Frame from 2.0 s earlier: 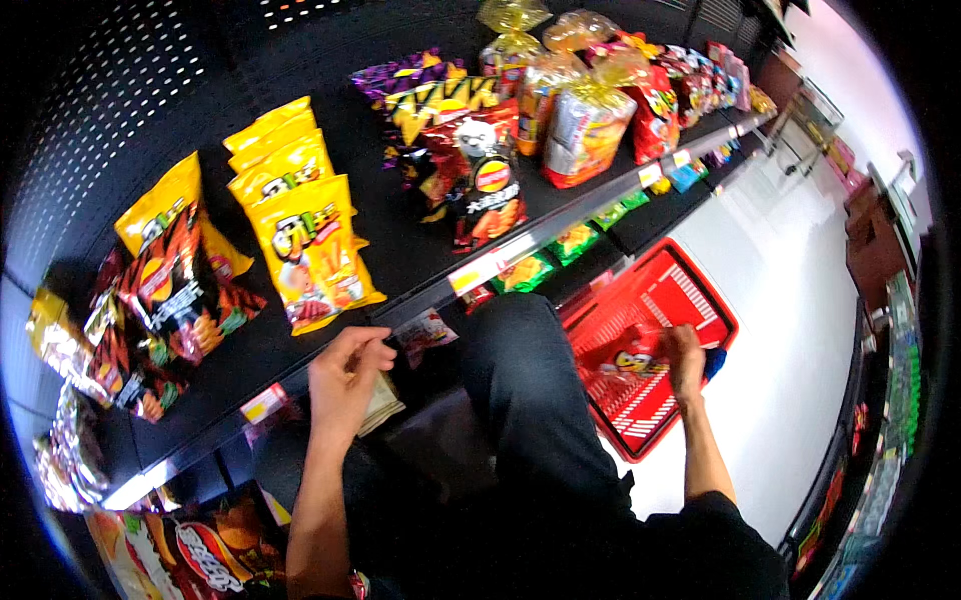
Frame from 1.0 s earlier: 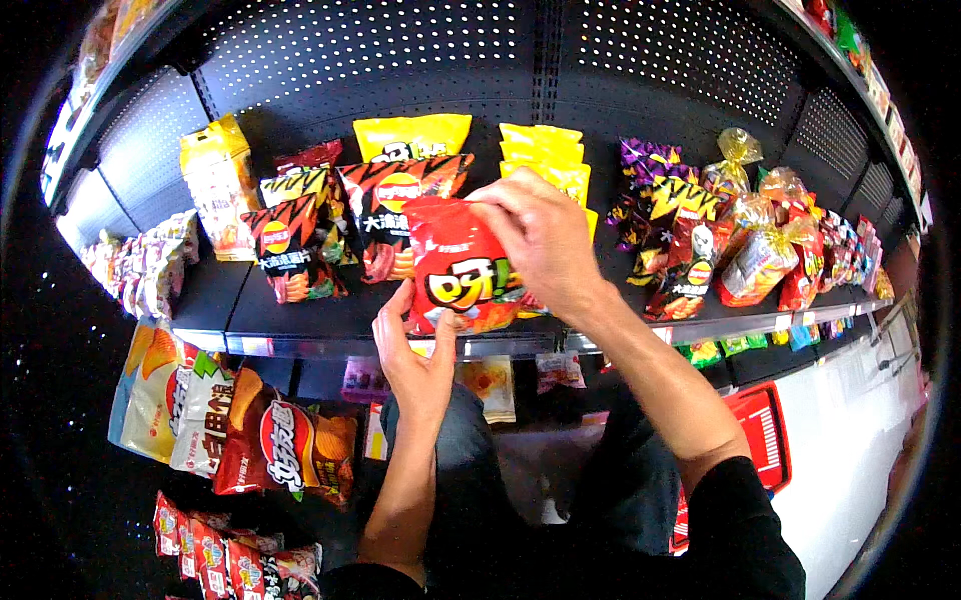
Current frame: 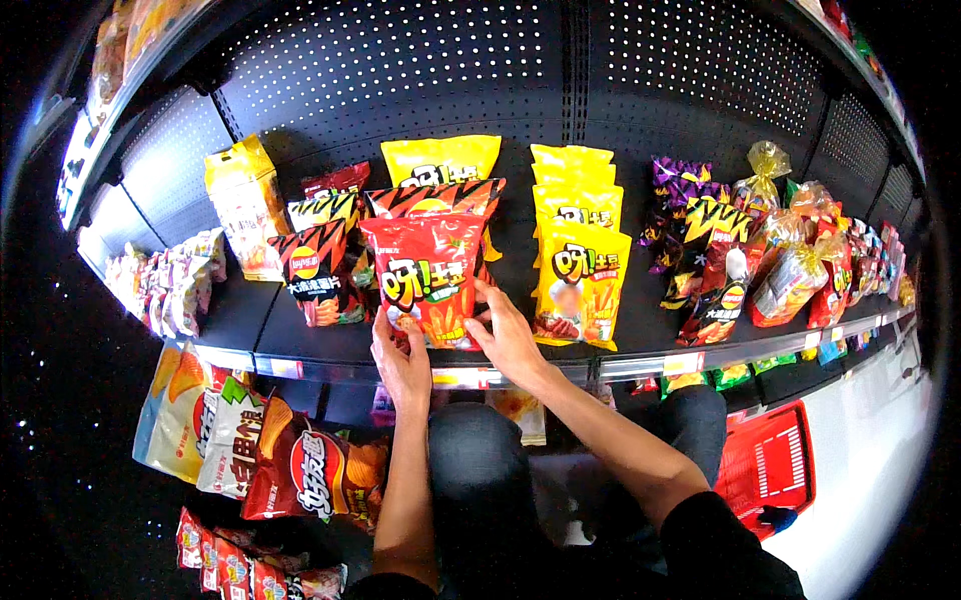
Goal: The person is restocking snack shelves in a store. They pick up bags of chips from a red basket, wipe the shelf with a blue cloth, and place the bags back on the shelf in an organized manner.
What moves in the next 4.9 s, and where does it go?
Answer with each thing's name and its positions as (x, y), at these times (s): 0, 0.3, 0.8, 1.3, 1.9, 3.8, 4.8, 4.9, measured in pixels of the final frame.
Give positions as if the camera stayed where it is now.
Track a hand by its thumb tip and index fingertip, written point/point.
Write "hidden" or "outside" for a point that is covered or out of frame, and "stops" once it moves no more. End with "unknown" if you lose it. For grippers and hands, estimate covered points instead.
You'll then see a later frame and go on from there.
yellow chip bag: (580, 283) (580, 283) (580, 283) (573, 285) (757, 345) (750, 456) stops
yellow chip bag: (578, 207) (578, 207) (578, 207) (578, 207) (578, 207) (592, 240) (808, 341) (813, 379)
left hand: (412, 323)/(384, 308) (412, 320)/(382, 307) (513, 310)/(485, 277) (560, 310)/(552, 297) (592, 303)/(593, 290) (557, 246)/(552, 251) (561, 231)/(582, 253) (569, 232)/(586, 255)
right hand: (469, 323)/(481, 284) (472, 318)/(481, 277) (614, 306)/(626, 277) (584, 308)/(597, 292) (751, 372)/(755, 357) (604, 256)/(618, 244) (835, 340)/(831, 322) (842, 380)/(838, 367)

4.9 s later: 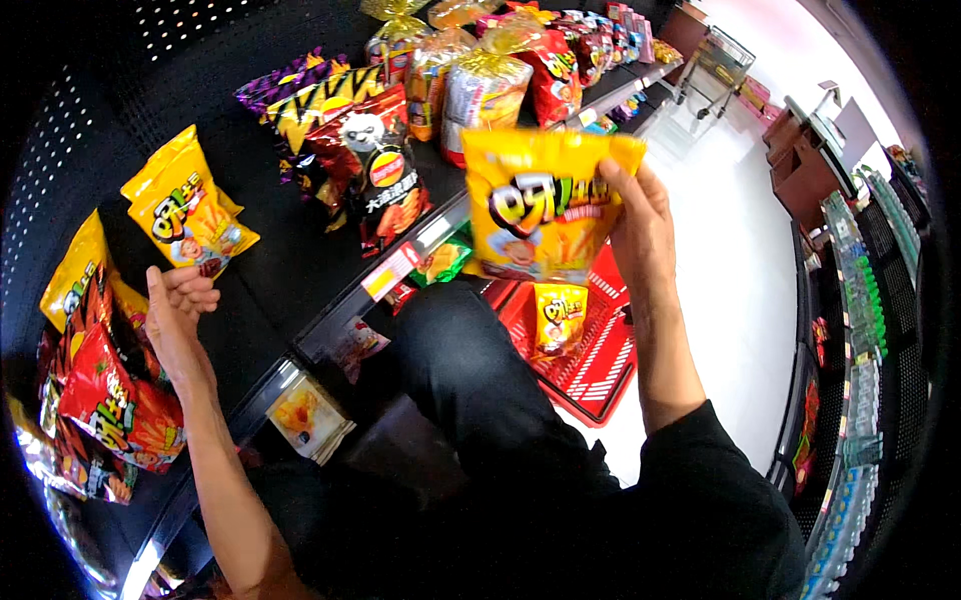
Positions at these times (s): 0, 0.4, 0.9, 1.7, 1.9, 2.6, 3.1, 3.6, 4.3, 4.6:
yellow chip bag: (544, 206) (553, 318) (527, 309) stops
yellow chip bag: (189, 214) (189, 214) (189, 214) (207, 242) (207, 248) (514, 171) (543, 328) (508, 299) stops
yellow chip bag: (162, 159) (162, 159) (162, 159) (162, 159) (162, 159) (162, 159) (162, 159) (162, 159) (162, 159) (167, 217)
left hand: (155, 273)/(195, 270) (173, 273)/(210, 275) (164, 274)/(169, 268) (217, 265)/(205, 268) (227, 274)/(218, 266) (170, 275)/(209, 262) (196, 277)/(214, 272) (186, 263)/(191, 261) (188, 260)/(170, 263) (190, 260)/(169, 265)
right hand: (611, 168)/(594, 156) (576, 297)/(567, 298) (492, 231)/(482, 212) (224, 252)/(242, 211) (226, 266)/(235, 227) (505, 230)/(518, 180) (555, 342)/(552, 313) (497, 255)/(489, 240) (204, 215)/(227, 167) (197, 235)/(219, 187)

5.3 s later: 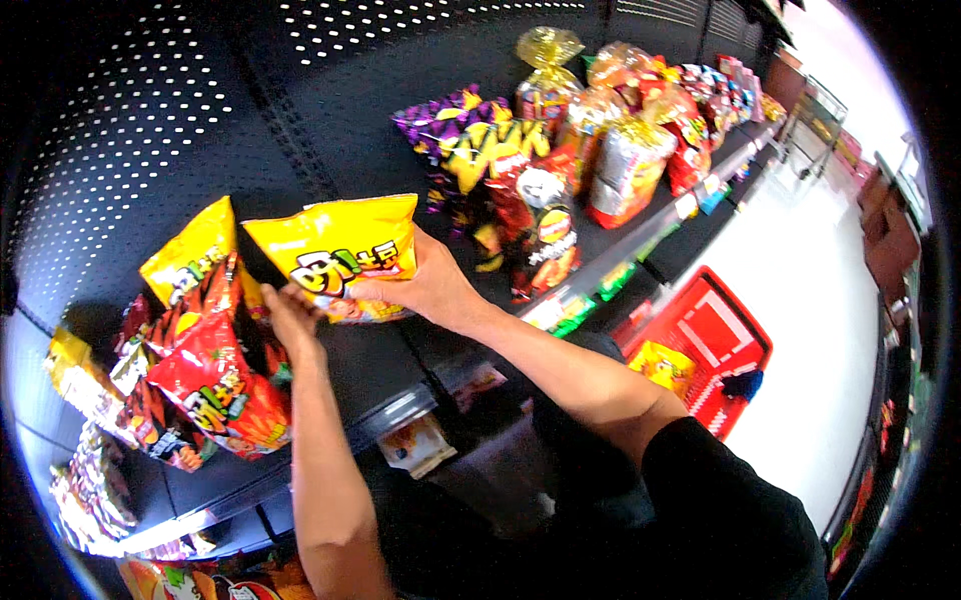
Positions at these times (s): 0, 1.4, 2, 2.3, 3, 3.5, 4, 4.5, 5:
yellow chip bag: (342, 258) (671, 426) (671, 426) (671, 426) (671, 426) (671, 426) hidden hidden hidden
blue cloth: (742, 385) (746, 385) (711, 345) (602, 296) (672, 225) (669, 231) (577, 305) (502, 362) (437, 453)
left hand: (259, 286)/(300, 279) (301, 279)/(320, 280) (307, 282)/(326, 284) (304, 282)/(323, 284) (338, 279)/(357, 286) (334, 285)/(360, 292) (305, 282)/(336, 283) (312, 279)/(349, 281) (415, 312)/(448, 316)
right hand: (360, 289)/(368, 237) (745, 395)/(762, 380) (718, 351)/(723, 340) (598, 302)/(608, 278) (675, 223)/(678, 210) (675, 227)/(679, 215) (585, 294)/(591, 277) (521, 339)/(522, 312) (452, 403)/(450, 377)

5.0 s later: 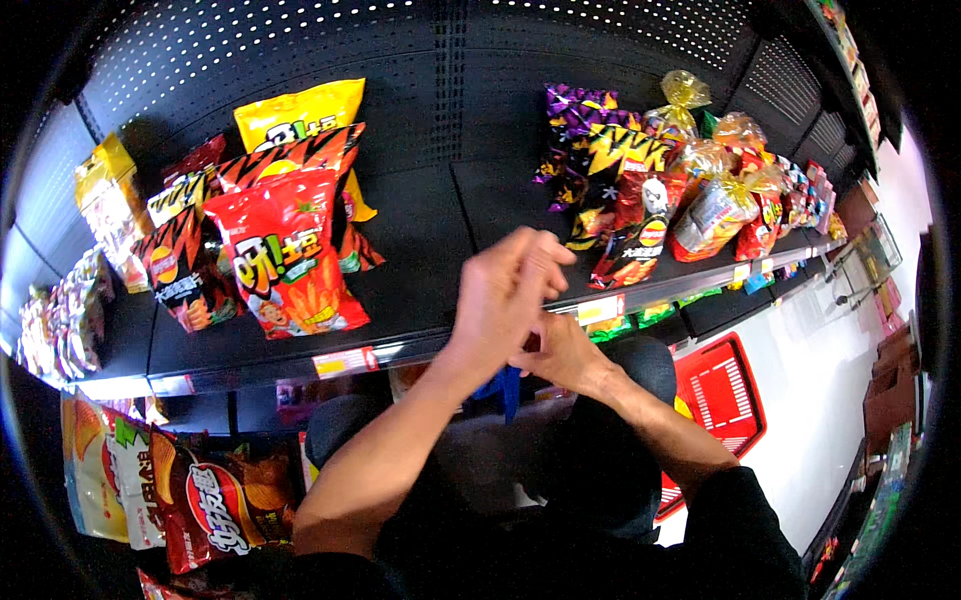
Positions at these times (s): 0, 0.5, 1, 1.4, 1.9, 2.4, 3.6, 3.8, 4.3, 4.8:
blue cloth: (500, 385) (381, 359) (477, 261) (434, 297) (447, 250) (437, 182) (515, 271) (497, 269) (471, 165) outside
left hand: (549, 241)/(565, 260) (601, 288)/(605, 303) (646, 379)/(638, 369) (650, 412)/(645, 398) (649, 382)/(632, 376) (601, 295)/(603, 318) (626, 370)/(611, 376) (631, 374)/(618, 376) (623, 366)/(605, 372) (624, 400)/(613, 401)
right hand: (510, 351)/(516, 326) (398, 347)/(411, 334) (492, 265)/(497, 243) (449, 308)/(433, 277) (440, 263)/(428, 249) (424, 191)/(412, 182) (517, 300)/(507, 280) (494, 298)/(486, 271) (479, 163)/(486, 145) (502, 3)/outside

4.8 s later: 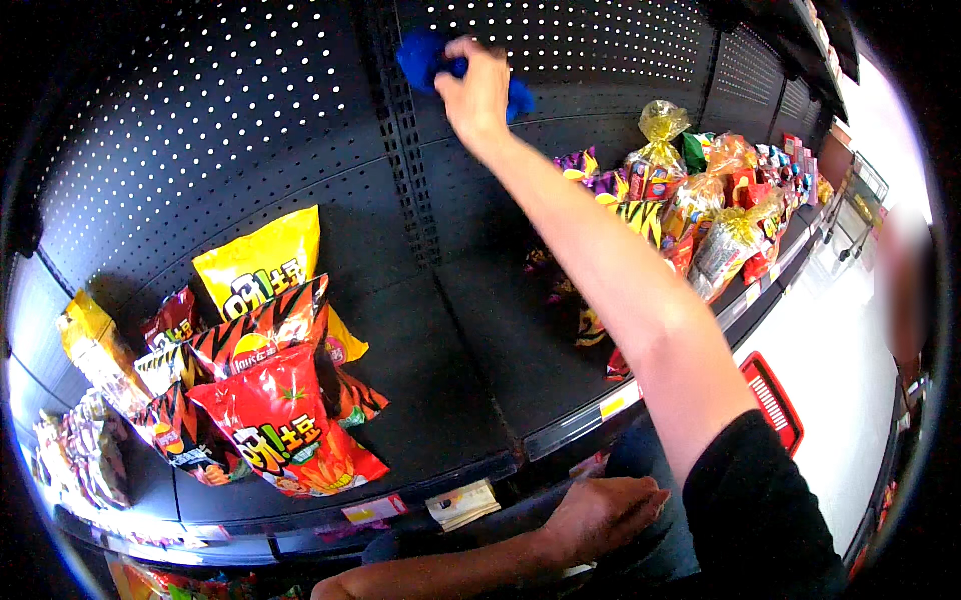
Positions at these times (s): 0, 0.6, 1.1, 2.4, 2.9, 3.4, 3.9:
blue cloth: (443, 67) (442, 238) (363, 56) (331, 165) (398, 282) (447, 267) (469, 270)
left hand: (657, 506)/(647, 506) (642, 508)/(635, 503) (649, 521)/(638, 519) (621, 520)/(621, 512) (628, 509)/(636, 496) (609, 517)/(610, 508) (615, 509)/(610, 504)
right hand: (446, 76)/(455, 56) (453, 242)/(459, 230) (356, 76)/(380, 43) (352, 172)/(345, 155) (362, 317)/(349, 304) (447, 283)/(442, 267) (462, 290)/(459, 271)

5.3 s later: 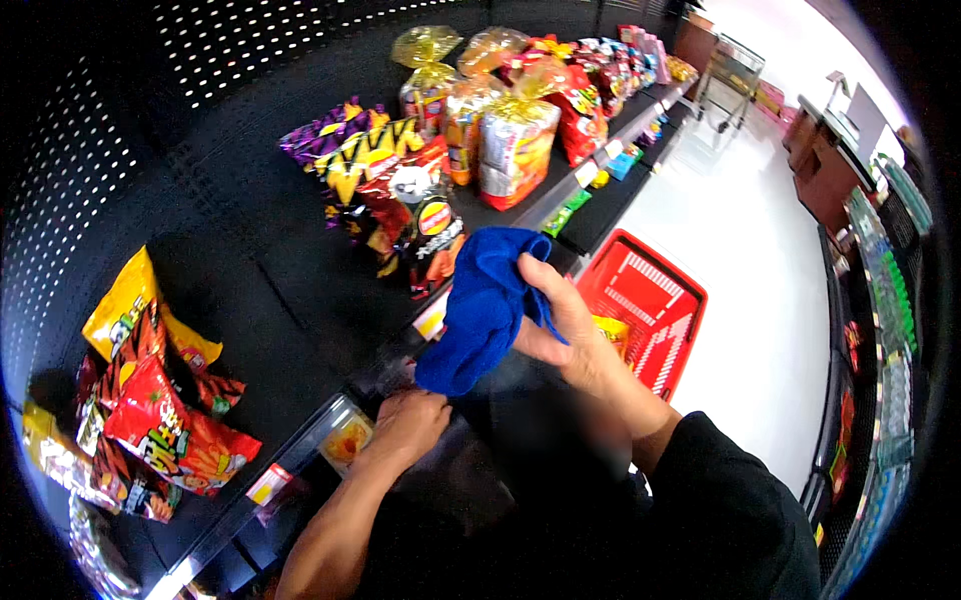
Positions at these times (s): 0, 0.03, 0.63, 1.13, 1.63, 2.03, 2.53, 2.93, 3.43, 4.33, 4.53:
yellow chip bag: hidden hidden (608, 391) (608, 391) (608, 391) (647, 302) (325, 289) (250, 284) (257, 276) (224, 248) (226, 243)
blue cloth: (483, 307) (495, 306) (676, 320) (677, 354) stops
left hand: (448, 409)/(439, 406) (447, 410)/(437, 406) (436, 410)/(428, 408) (428, 411)/(423, 407) (433, 408)/(429, 401) (427, 383)/(425, 378) (212, 334)/(255, 312) (237, 310)/(232, 299) (280, 333)/(257, 313) (244, 302)/(219, 287) (246, 301)/(221, 285)
right hand: (535, 245)/(477, 247) (539, 246)/(490, 247) (686, 310)/(682, 303) (653, 380)/(649, 361) (623, 381)/(618, 371) (694, 287)/(693, 287) (377, 180)/(385, 174) (241, 230)/(247, 227) (305, 255)/(295, 230) (275, 264)/(273, 238) (277, 264)/(274, 236)

